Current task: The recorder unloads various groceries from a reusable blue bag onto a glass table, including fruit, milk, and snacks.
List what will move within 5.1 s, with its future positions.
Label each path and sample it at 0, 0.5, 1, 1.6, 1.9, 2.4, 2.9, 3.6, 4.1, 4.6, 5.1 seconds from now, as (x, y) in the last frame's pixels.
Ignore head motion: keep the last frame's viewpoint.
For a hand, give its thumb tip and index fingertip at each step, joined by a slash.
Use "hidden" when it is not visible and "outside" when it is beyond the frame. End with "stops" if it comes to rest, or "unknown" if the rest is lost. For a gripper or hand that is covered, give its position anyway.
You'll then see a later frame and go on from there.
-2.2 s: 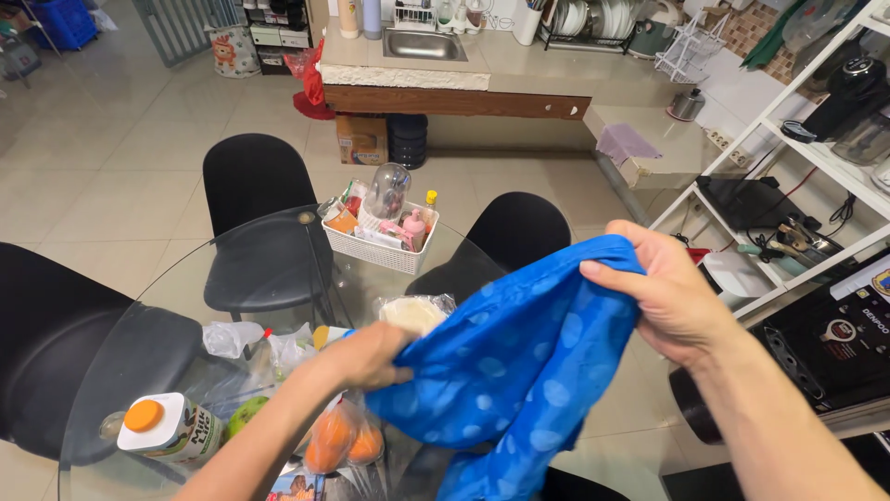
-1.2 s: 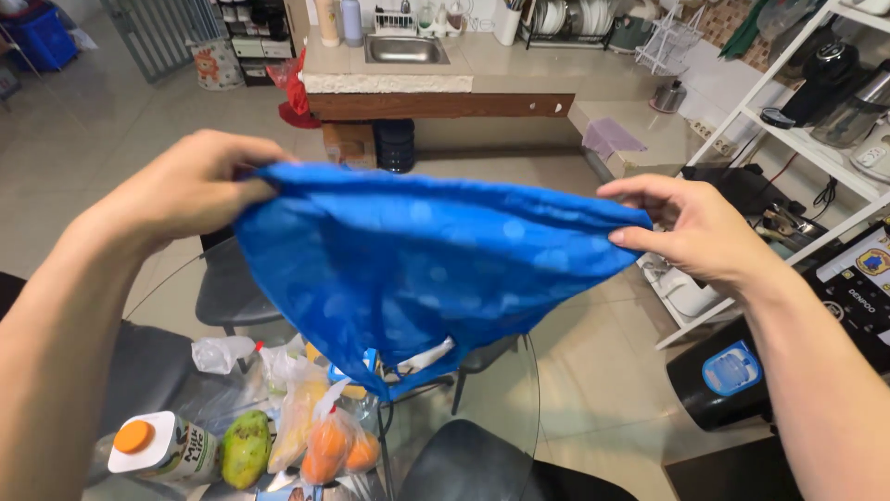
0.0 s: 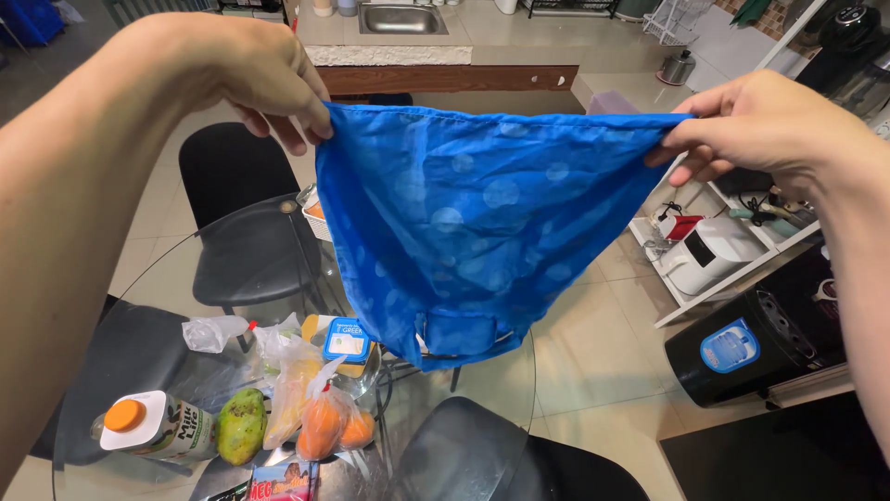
blue reusable bag: (466, 223) (472, 229) (481, 216) (516, 203) (519, 222) (506, 245) (530, 226) (490, 332) (480, 319) (483, 322) (463, 353)
left hand: (324, 130)/(325, 129) (329, 132)/(327, 141) (387, 161)/(349, 134) (477, 142)/(479, 84) (470, 119)/(527, 123) (484, 97)/(521, 85) (494, 353)/(499, 271) (459, 242)/(479, 247) (373, 241)/(408, 238) (460, 331)/(465, 295) (441, 351)/(392, 287)
right hand: (671, 135)/(657, 143) (663, 148)/(652, 152) (638, 154)/(642, 159) (627, 134)/(626, 85) (636, 104)/(629, 90) (573, 203)/(536, 88) (582, 88)/(564, 67) (554, 288)/(528, 278) (490, 293)/(487, 280) (507, 241)/(506, 239) (491, 349)/(511, 277)

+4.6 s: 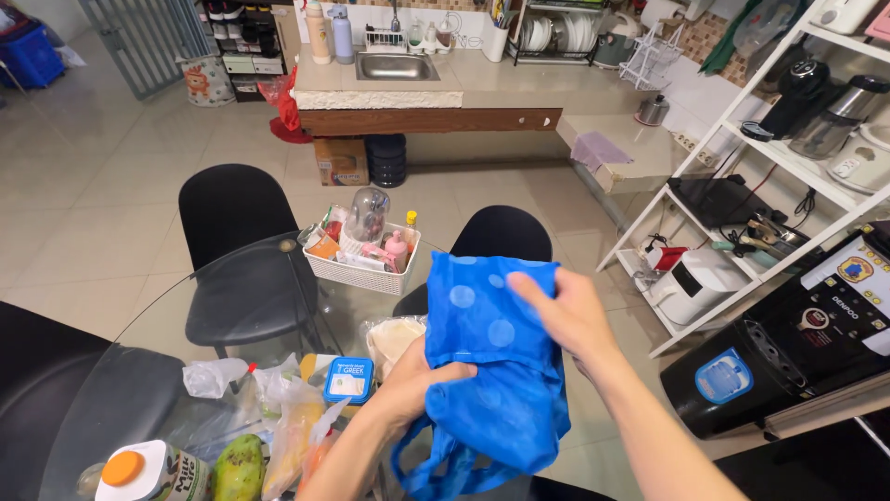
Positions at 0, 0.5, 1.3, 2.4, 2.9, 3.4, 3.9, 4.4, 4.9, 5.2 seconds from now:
blue reusable bag: (494, 362) (473, 393) (454, 480) stops
clear produce bag with white label: (324, 448) (324, 448) (324, 448) (331, 483) (303, 499) (293, 488) (298, 479) (305, 478) (317, 473) (336, 459)
red tape tie: hidden hidden hidden (354, 449) (356, 462) (350, 457) (353, 454) (353, 462) (363, 457) (371, 440)
left hand: (472, 372)/(474, 334) (450, 392)/(398, 326) (416, 449)/(393, 433) (345, 446)/(351, 451) (349, 463)/(355, 471) (334, 463)/(327, 468) (345, 462)/(344, 450) (342, 462)/(343, 463) (340, 464)/(340, 465) (340, 460)/(336, 452)
right hand: (515, 281)/(513, 278) (502, 388)/(518, 315) (479, 431)/(494, 408) (369, 476)/(367, 452) (361, 476)/(368, 473) (358, 463)/(360, 459) (363, 459)/(362, 457) (361, 465)/(357, 456) (374, 445)/(370, 438) (381, 431)/(377, 423)

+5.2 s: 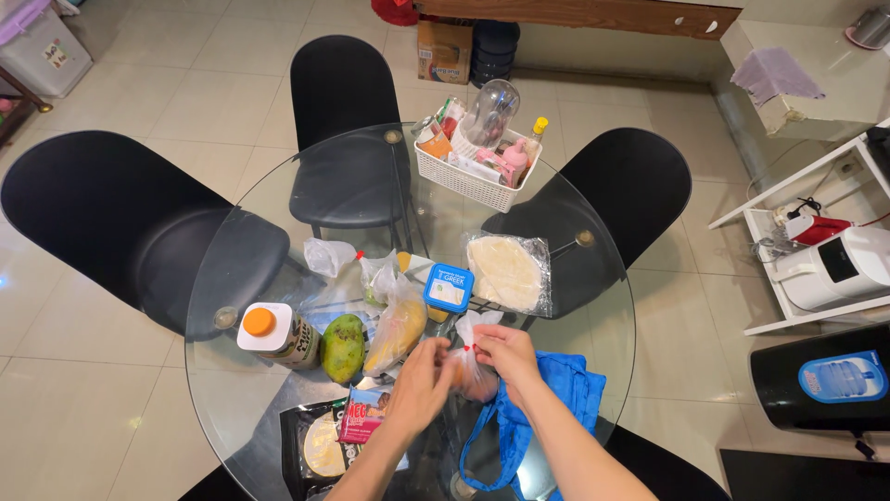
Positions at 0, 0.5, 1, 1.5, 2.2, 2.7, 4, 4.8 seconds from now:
clear produce bag with white label: (473, 365) (472, 362) (467, 362) (451, 365) (470, 392) (485, 406) stops
red tape tie: (469, 347) (472, 352) (457, 352) (455, 341) (452, 327) (460, 382) (464, 390) hidden
left hand: (450, 359)/(445, 351) (456, 348)/(454, 346) (448, 347)/(450, 350) (439, 338)/(448, 337) (441, 336)/(447, 332) (455, 385)/(454, 374) (455, 396)/(459, 392) (467, 392)/(466, 382)
right hand: (480, 341)/(474, 333) (473, 356)/(470, 334) (469, 354)/(467, 335) (452, 360)/(457, 343) (507, 385)/(492, 380) (538, 431)/(519, 427) (543, 435)/(525, 429) (534, 425)/(519, 421)

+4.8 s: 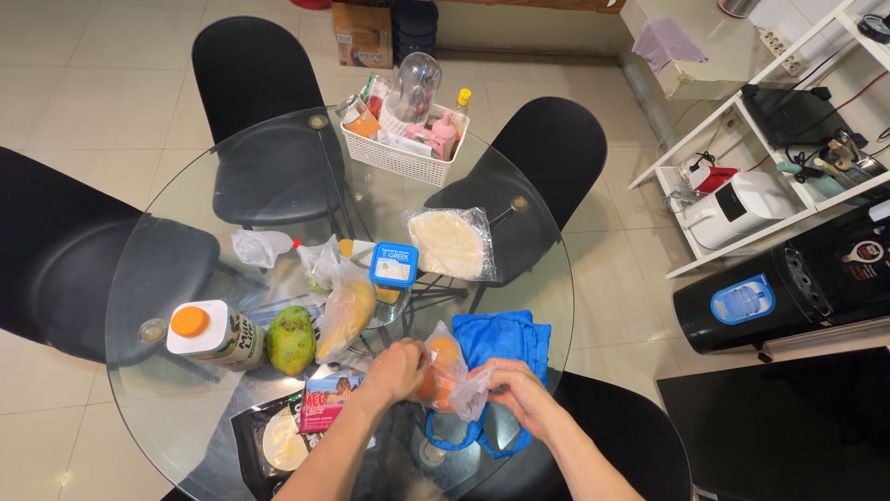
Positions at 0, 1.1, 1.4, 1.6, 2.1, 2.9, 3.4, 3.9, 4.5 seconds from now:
clear produce bag with white label: (448, 373) (448, 358) (447, 358) (447, 358) (450, 358) (465, 341) (438, 320) (456, 341) (389, 340)
left hand: (423, 363)/(422, 354) (427, 347)/(426, 348) (429, 354)/(427, 343) (434, 358)/(434, 354) (424, 350)/(413, 343) (434, 348)/(439, 344) (428, 366)/(427, 310) (438, 388)/(434, 325) (358, 369)/(362, 300)
right hand: (488, 379)/(474, 378) (492, 340)/(485, 342) (494, 342)/(487, 343) (493, 341)/(487, 343) (494, 342)/(488, 344) (489, 337)/(489, 317) (435, 365)/(437, 362) (402, 364)/(399, 373) (438, 294)/(440, 270)

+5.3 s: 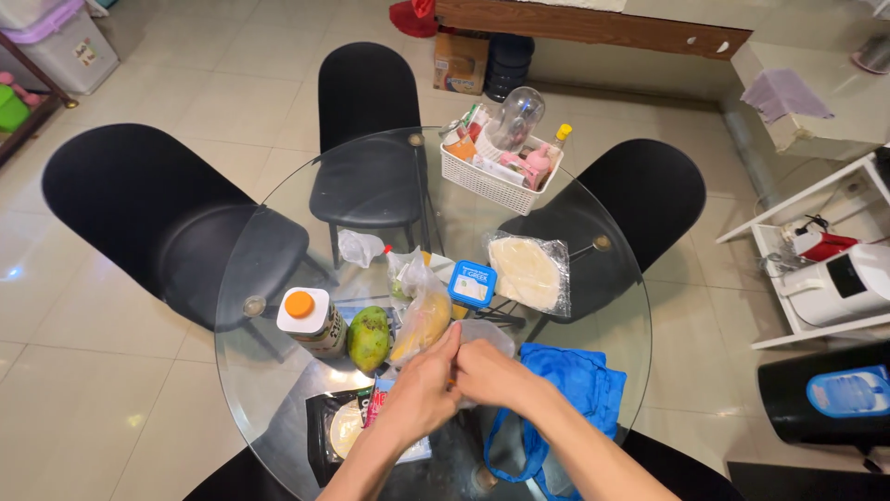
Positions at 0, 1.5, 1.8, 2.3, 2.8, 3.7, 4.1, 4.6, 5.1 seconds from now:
clear produce bag with white label: (483, 340) (472, 345) (453, 369) (447, 385) (476, 372) (494, 389) (399, 353) (412, 312) (415, 298)
orange: hidden (460, 378) (509, 309) (507, 345) stops
orange: hidden hidden (446, 391) (441, 399) (452, 398) (422, 377) (490, 351) (487, 401) (476, 408)
red tape tie: hidden hidden hidden hidden hidden (426, 341) (334, 341) (341, 305) (342, 297)
left hand: (457, 386)/(455, 322) (443, 387)/(445, 324) (422, 388)/(423, 326) (413, 403)/(414, 336) (453, 411)/(449, 337) (406, 344)/(400, 336) (311, 352)/(325, 346) (312, 318)/(332, 311) (311, 312)/(331, 306)
right hand: (455, 374)/(456, 375) (465, 406)/(465, 356) (508, 322)/(505, 301) (511, 364)/(511, 322) (462, 395)/(464, 395) (425, 402)/(424, 365) (491, 380)/(481, 332) (485, 428)/(494, 375) (477, 433)/(484, 385)

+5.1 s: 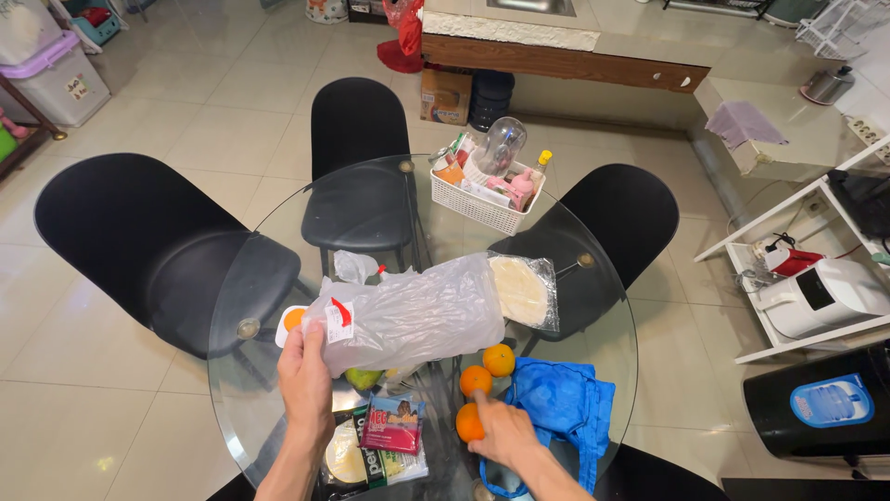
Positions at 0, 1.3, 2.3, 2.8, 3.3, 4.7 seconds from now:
clear produce bag with white label: (410, 313) (267, 317) stops
clear plastic banana bag: hidden (400, 330) (430, 368) (404, 370) (406, 369) (392, 379)
bunch of yellow bananas: hidden (405, 344) (439, 361) (402, 377) (403, 376) (450, 351)
red tape tie: (341, 312) (258, 350) stops
left hand: (313, 325)/(331, 321) (303, 411)/(282, 400) (429, 366)/(424, 347) (441, 371)/(437, 344) (438, 375)/(437, 344) (331, 385)/(324, 376)
right hand: (473, 447)/(478, 399) (410, 302)/(416, 284) (453, 364)/(458, 365) (444, 366)/(446, 354) (451, 371)/(454, 366) (484, 351)/(484, 329)

